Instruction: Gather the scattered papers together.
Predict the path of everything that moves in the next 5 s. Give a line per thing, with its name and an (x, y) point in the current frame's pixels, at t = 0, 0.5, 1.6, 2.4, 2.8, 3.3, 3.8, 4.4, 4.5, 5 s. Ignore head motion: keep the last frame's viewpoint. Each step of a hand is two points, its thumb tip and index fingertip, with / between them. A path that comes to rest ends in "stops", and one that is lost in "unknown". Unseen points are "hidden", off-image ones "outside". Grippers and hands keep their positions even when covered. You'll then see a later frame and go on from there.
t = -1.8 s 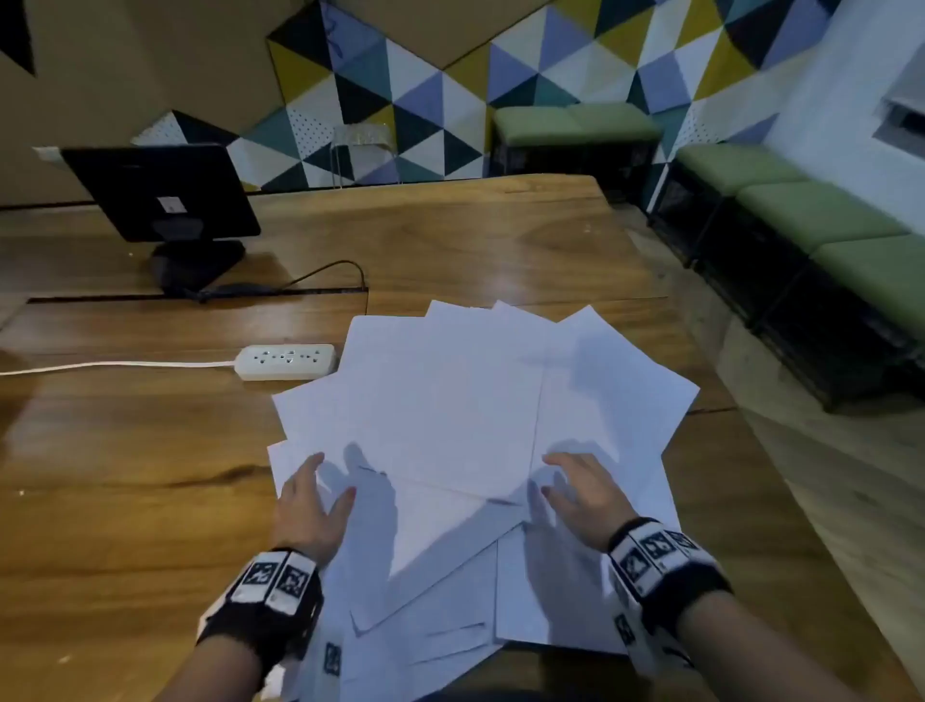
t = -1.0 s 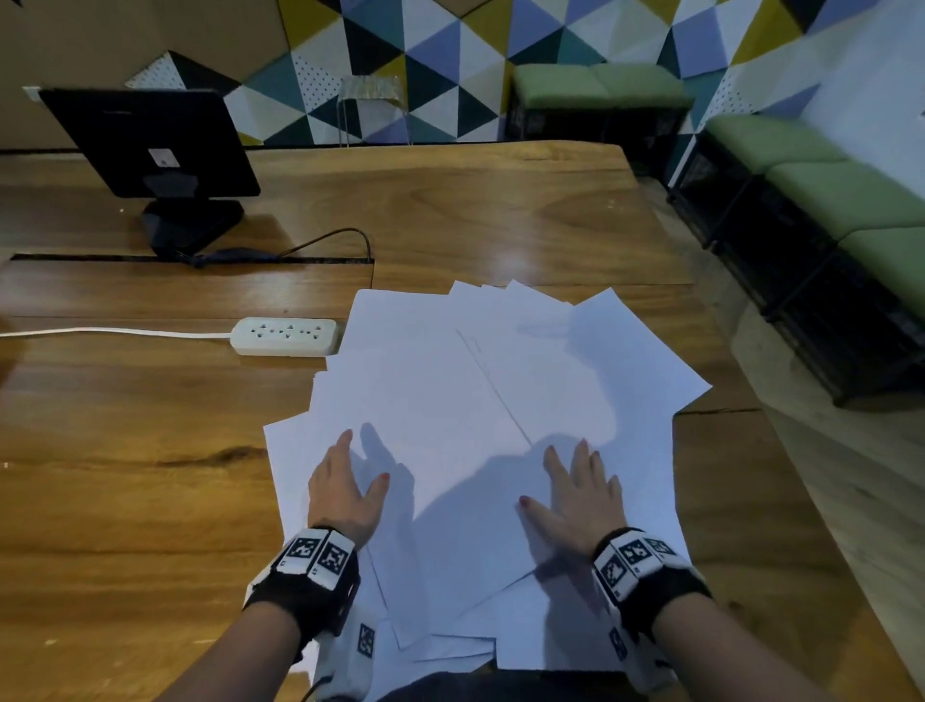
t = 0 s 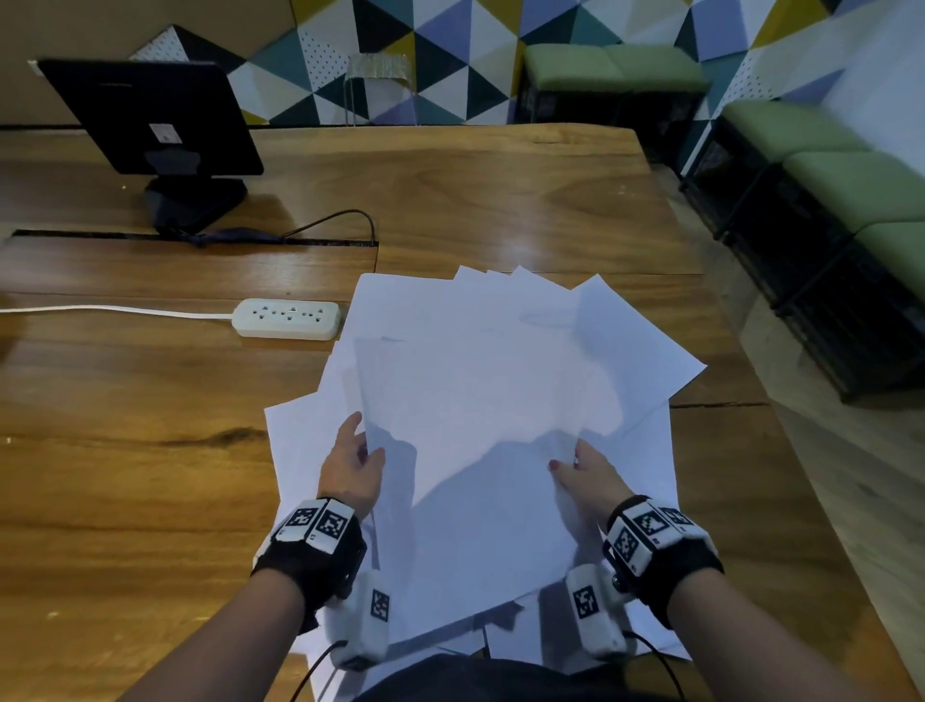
white paper sheets: (474, 456) (480, 456) (487, 464) (486, 464) (485, 461) (492, 462) (498, 465) (507, 474) stops
left hand: (379, 448)/(357, 414) (324, 465)/(264, 442) (369, 500)/(361, 470) (371, 507)/(364, 465) (378, 504)/(369, 464) (390, 496)/(386, 462) (402, 495)/(400, 454) (432, 496)/(430, 448) (442, 497)/(444, 444) (396, 447)/(369, 414)
right hand: (549, 459)/(549, 458) (550, 470)/(574, 467) (536, 463)/(544, 460) (610, 432)/(649, 444) (597, 423)/(649, 406) (587, 442)/(609, 416) (656, 460)/(666, 440) (636, 458)/(624, 469) (625, 446)/(615, 462) (599, 506)/(604, 479)

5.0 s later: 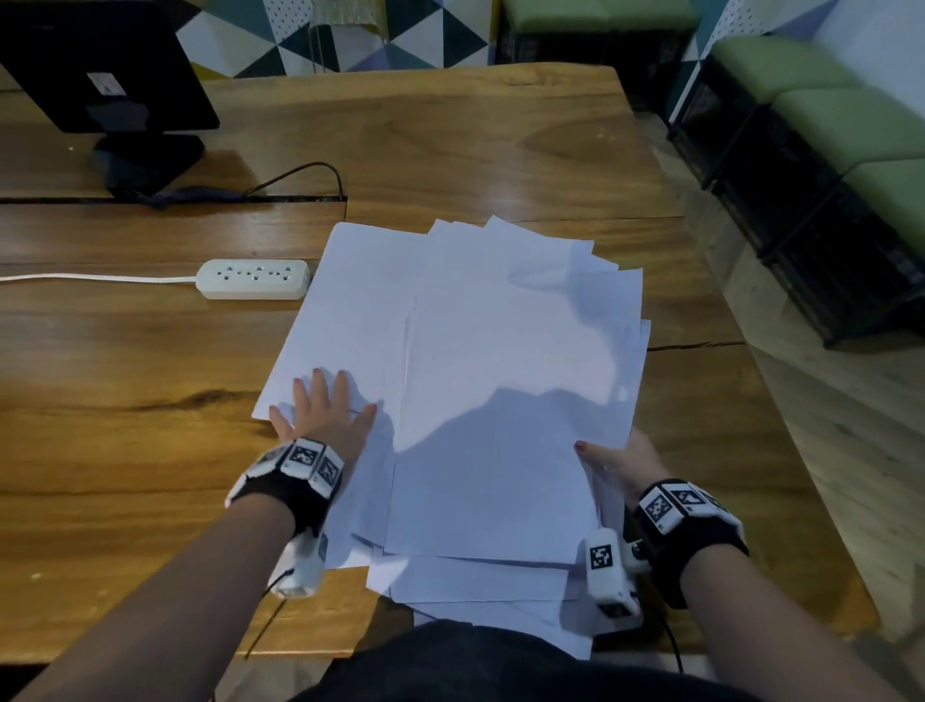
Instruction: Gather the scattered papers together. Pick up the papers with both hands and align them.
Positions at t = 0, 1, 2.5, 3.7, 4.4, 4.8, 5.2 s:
white paper sheets: (484, 420) (485, 425) (463, 430) (434, 415) (415, 420) (391, 422) (426, 415)
left hand: (371, 401)/(343, 371) (379, 411)/(368, 407) (406, 468)/(405, 441) (380, 450)/(381, 433) (326, 462)/(325, 462) (304, 469)/(304, 468) (329, 454)/(328, 455)
right hand: (575, 448)/(580, 424) (562, 439)/(577, 422) (532, 460)/(533, 439) (490, 443)/(498, 416) (566, 374)/(609, 377) (491, 402)/(578, 334) (574, 406)/(580, 396)

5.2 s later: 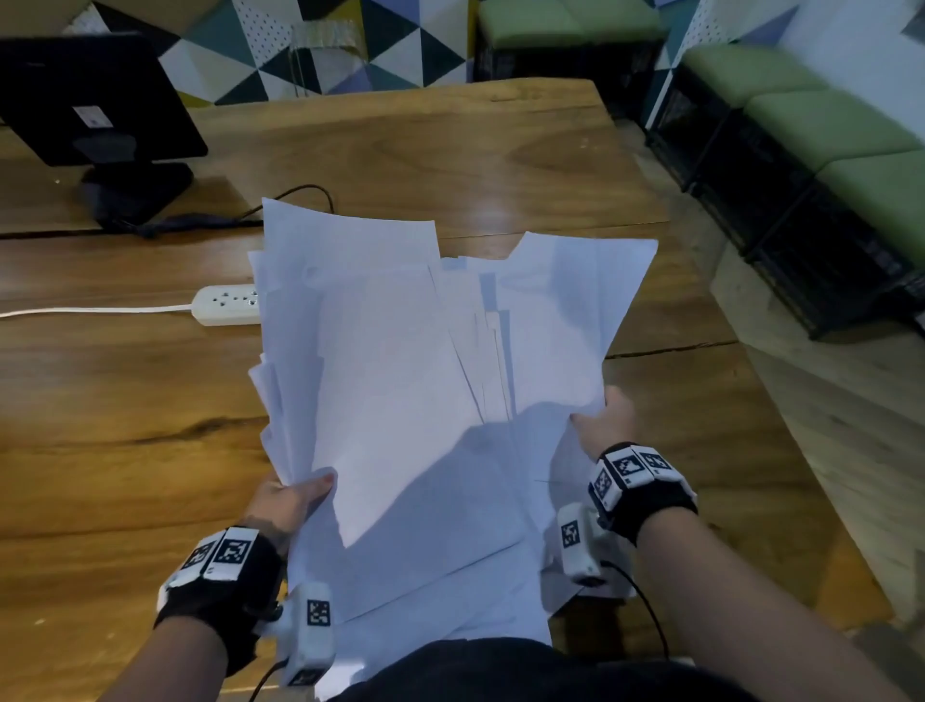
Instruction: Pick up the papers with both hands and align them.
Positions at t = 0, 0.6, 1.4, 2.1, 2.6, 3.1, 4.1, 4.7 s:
white paper sheets: (431, 431) (482, 415) (481, 388) (471, 399) (489, 394) (509, 413) (511, 400) (477, 442)
left hand: (335, 476)/(335, 478) (348, 482)/(342, 468) (353, 480)/(353, 469) unknown
right hand: (576, 414)/(581, 403) (692, 338)/(701, 312) (605, 386)/(619, 364) (550, 411)/(567, 385) (566, 402)/(556, 385) (586, 444)/(572, 418) (573, 431)/(575, 422) (539, 435)/(546, 400)

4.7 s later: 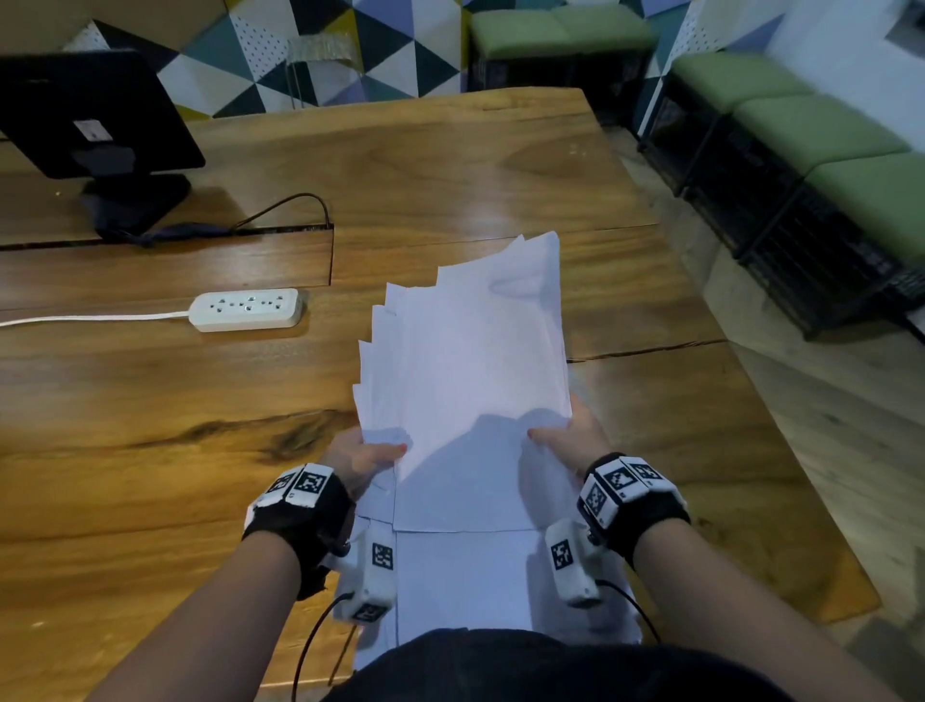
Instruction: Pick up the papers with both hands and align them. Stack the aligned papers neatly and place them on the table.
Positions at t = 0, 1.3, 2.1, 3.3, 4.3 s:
white paper sheets: (470, 441) (454, 190) (449, 268) (459, 281) (464, 290)
left hand: (405, 454)/(402, 439) (359, 312)/(352, 327) (383, 333)/(345, 280) (377, 301)/(351, 271) (371, 280)/(258, 156)
right hand: (530, 433)/(538, 399) (532, 319)/(546, 273) (533, 301)/(571, 233) (530, 324)/(560, 292) (554, 271)/(684, 125)

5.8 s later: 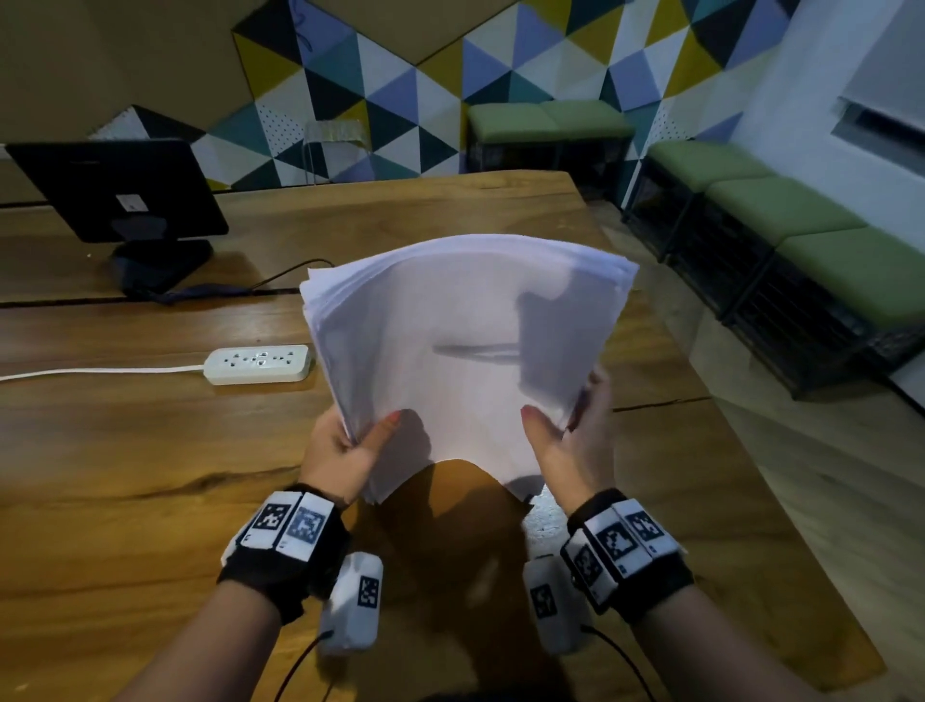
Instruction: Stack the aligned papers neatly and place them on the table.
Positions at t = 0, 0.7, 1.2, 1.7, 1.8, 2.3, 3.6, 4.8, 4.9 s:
white paper sheets: (462, 352) (462, 359) (456, 356) (458, 357) (462, 353) (467, 354) (456, 403) (451, 411) (452, 410)
left hand: (398, 408)/(387, 398) (357, 325)/(347, 251) (359, 327)/(294, 232) (397, 376)/(382, 329) (404, 373)/(389, 352) (386, 380)/(391, 403) (342, 427)/(342, 414) (306, 343)/(263, 343) (313, 345)/(266, 343)
right hand: (524, 407)/(571, 352) (575, 332)/(603, 239) (598, 247)/(601, 241) (545, 318)/(592, 262) (531, 346)/(551, 312) (521, 368)/(543, 335) (565, 429)/(574, 409) (597, 350)/(631, 350) (586, 355)/(633, 344)

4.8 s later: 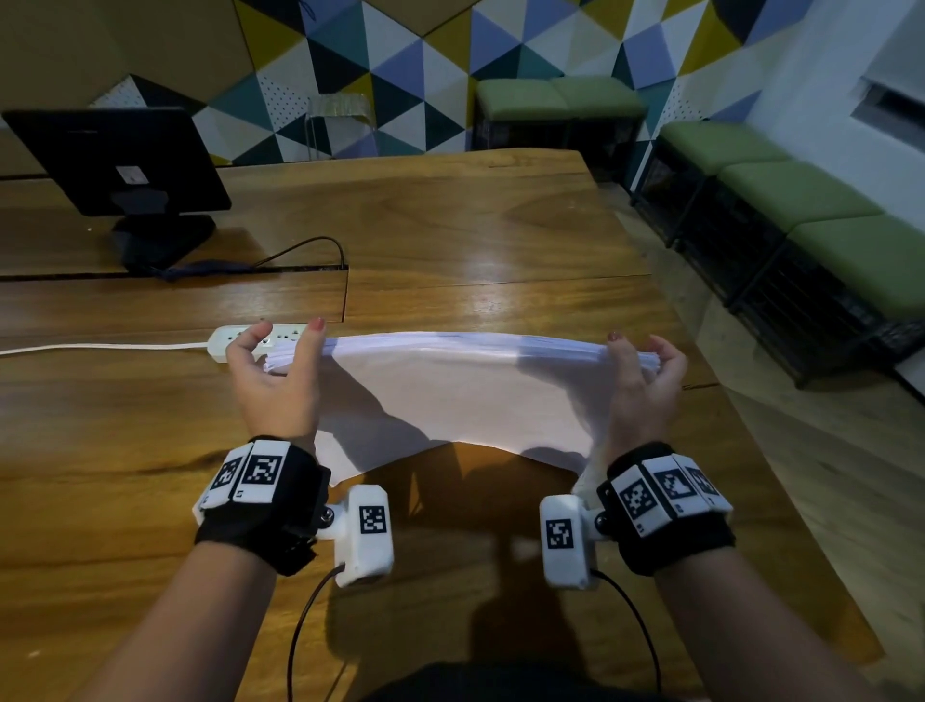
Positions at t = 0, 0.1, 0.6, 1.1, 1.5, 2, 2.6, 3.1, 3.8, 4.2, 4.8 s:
white paper sheets: (460, 392) (461, 391) (460, 392) (457, 367) (456, 367) (462, 382) (485, 350) (482, 305) (476, 353) stops
left hand: (313, 321)/(269, 320) (320, 322)/(272, 320) (313, 323)/(268, 312) (342, 385)/(334, 368) (348, 394)/(347, 398) (352, 417)/(357, 419) (401, 440)/(386, 411) (408, 326)/(396, 313) (415, 345)/(364, 296) (385, 302)/(392, 228) (416, 402)/(411, 403)
right hand: (610, 333)/(645, 334) (600, 338)/(647, 328) (614, 336)/(632, 327) (566, 389)/(579, 361) (563, 403)/(574, 385) (559, 425)/(568, 421) (539, 386)/(542, 363) (547, 346)/(540, 336) (555, 354)/(620, 300) (584, 333)/(588, 234) (534, 401)/(544, 409)

